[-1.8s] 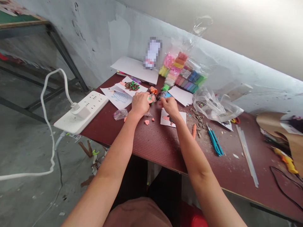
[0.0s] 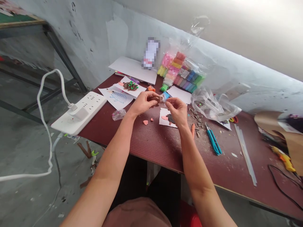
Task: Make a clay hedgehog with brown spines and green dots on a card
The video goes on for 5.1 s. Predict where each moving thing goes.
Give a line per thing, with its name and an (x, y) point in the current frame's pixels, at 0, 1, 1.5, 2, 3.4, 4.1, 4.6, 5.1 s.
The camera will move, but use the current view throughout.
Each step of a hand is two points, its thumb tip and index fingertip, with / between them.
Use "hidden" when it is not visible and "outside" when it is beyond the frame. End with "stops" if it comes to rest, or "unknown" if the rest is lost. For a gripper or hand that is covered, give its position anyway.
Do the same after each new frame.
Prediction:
bag of brown clay: (155, 100) (157, 103) (157, 105) (156, 106) (157, 107) (156, 110) stops
tiny piece of brown clay: hidden hidden hidden hidden (168, 104) (163, 108) (163, 108) (174, 103)
left hand: (159, 103)/(161, 100) (158, 101)/(161, 100) (161, 102)/(163, 103) (165, 102)/(162, 105) (163, 102)/(163, 105) (164, 108)/(163, 109) (165, 108)/(164, 106) (160, 107)/(163, 106)
right hand: (164, 101)/(165, 102) (163, 103)/(163, 106) (162, 104)/(162, 104) (161, 105)/(160, 105) (169, 102)/(169, 107) (160, 110)/(163, 111) (161, 108)/(162, 109) (171, 104)/(170, 105)

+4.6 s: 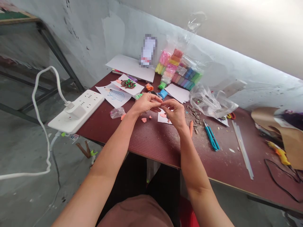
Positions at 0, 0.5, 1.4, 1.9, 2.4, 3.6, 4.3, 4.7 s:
bag of brown clay: (155, 108) (154, 107) (141, 107) (135, 107) stops
tiny piece of brown clay: (161, 105) (172, 100) (167, 107) (166, 109) (167, 109) (164, 111) (161, 112) (159, 113)
left hand: (163, 105)/(163, 103) (158, 104)/(161, 104) (148, 104)/(153, 105) (150, 104)/(153, 106) (150, 104)/(152, 104) (158, 114)/(159, 112) stops
right hand: (160, 105)/(160, 106) (169, 101)/(169, 102) (164, 107)/(167, 108) (165, 109)/(164, 110) (167, 108)/(168, 113) (165, 113)/(162, 113) (162, 113)/(159, 114) (161, 113)/(158, 114)

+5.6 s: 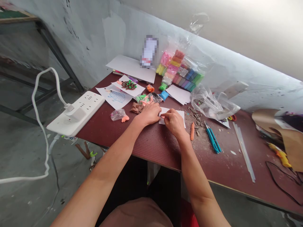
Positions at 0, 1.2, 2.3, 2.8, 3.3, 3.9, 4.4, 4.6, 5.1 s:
small brown twig piece: hidden hidden hidden (186, 111) (174, 115) (169, 115) (169, 114) (169, 115) (167, 116)
left hand: (159, 116)/(159, 114) (158, 120)/(162, 112) (158, 108)/(164, 108) (158, 108)/(164, 109) (162, 113)/(165, 111) (162, 117)/(164, 114) stops
right hand: (164, 116)/(159, 116) (182, 118)/(177, 111) (197, 116)/(193, 116) (187, 112)/(183, 110) (175, 114)/(173, 114) (170, 114)/(168, 115) (170, 113)/(168, 115) (170, 114)/(168, 116) (169, 114)/(167, 117)

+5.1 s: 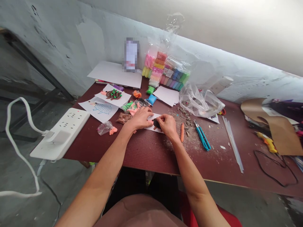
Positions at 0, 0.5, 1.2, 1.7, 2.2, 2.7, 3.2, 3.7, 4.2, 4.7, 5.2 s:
small brown twig piece: hidden hidden hidden hidden hidden (171, 114) (161, 120) (160, 121) (158, 120) (157, 120) (159, 118)
right hand: (158, 118)/(157, 120) (158, 119)/(156, 121) (157, 118)/(156, 120) (157, 118)/(156, 122) (184, 116)/(183, 115) (173, 115)/(171, 115) (162, 120)/(161, 122) (163, 121)/(161, 124) (160, 120)/(158, 124) (159, 121)/(157, 125) (162, 117)/(161, 120)

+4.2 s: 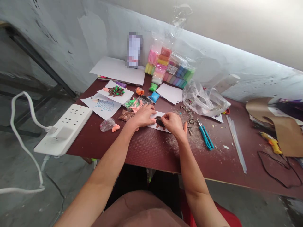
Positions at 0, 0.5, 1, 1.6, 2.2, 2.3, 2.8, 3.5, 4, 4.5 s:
right hand: (163, 119)/(161, 122) (162, 119)/(159, 123) (165, 115)/(164, 118) (162, 119)/(160, 123) (168, 114)/(166, 117) (177, 112)/(176, 113) (182, 107)/(181, 107) (163, 121)/(161, 123) (161, 122)/(160, 124) (161, 121)/(161, 126)

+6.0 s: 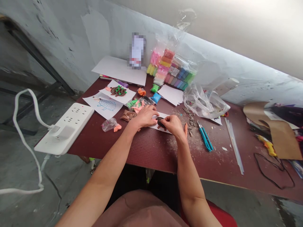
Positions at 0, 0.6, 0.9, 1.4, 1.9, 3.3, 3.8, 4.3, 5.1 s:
left hand: (155, 121)/(158, 118) (156, 121)/(159, 118) (155, 121)/(158, 117) (154, 119)/(157, 116) (155, 113)/(157, 112) (153, 124)/(157, 114) stops
right hand: (162, 121)/(161, 127) (161, 120)/(160, 126) (162, 121)/(160, 126) (188, 115)/(186, 114) (185, 111)/(184, 111) (163, 123)/(161, 127) (163, 124)/(161, 127) (162, 123)/(161, 127) (185, 110)/(186, 110)

